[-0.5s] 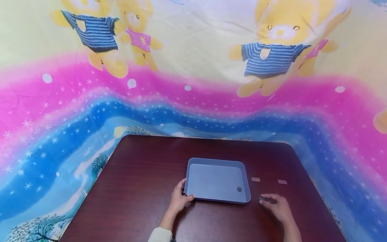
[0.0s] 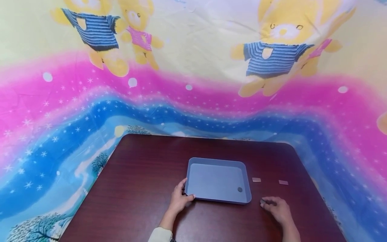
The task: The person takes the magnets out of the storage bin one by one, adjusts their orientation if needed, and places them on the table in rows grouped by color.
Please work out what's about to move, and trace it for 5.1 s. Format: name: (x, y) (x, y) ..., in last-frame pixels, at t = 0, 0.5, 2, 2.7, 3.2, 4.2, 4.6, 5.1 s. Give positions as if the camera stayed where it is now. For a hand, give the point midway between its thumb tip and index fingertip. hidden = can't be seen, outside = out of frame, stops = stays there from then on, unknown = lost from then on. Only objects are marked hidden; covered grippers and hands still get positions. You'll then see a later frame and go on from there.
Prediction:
dark round magnet: (240, 190) (240, 190) (240, 190) hidden hidden hidden hidden (224, 180)
right hand: (265, 202) (264, 203) (241, 182) (234, 184) (233, 184) (232, 184) (226, 179) (225, 178)

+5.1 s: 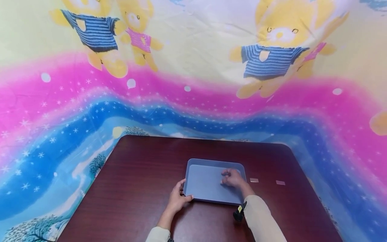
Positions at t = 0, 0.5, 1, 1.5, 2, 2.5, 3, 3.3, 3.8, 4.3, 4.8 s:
dark round magnet: (223, 181) (224, 181) (224, 182) (227, 179) (227, 178) (233, 182) (245, 184) (253, 187) (266, 191) (276, 199) (283, 202)
right hand: (223, 179) (226, 183) (226, 184) (229, 180) (229, 180) (235, 184) (248, 186) (255, 188) (269, 192) (279, 200) (287, 203)

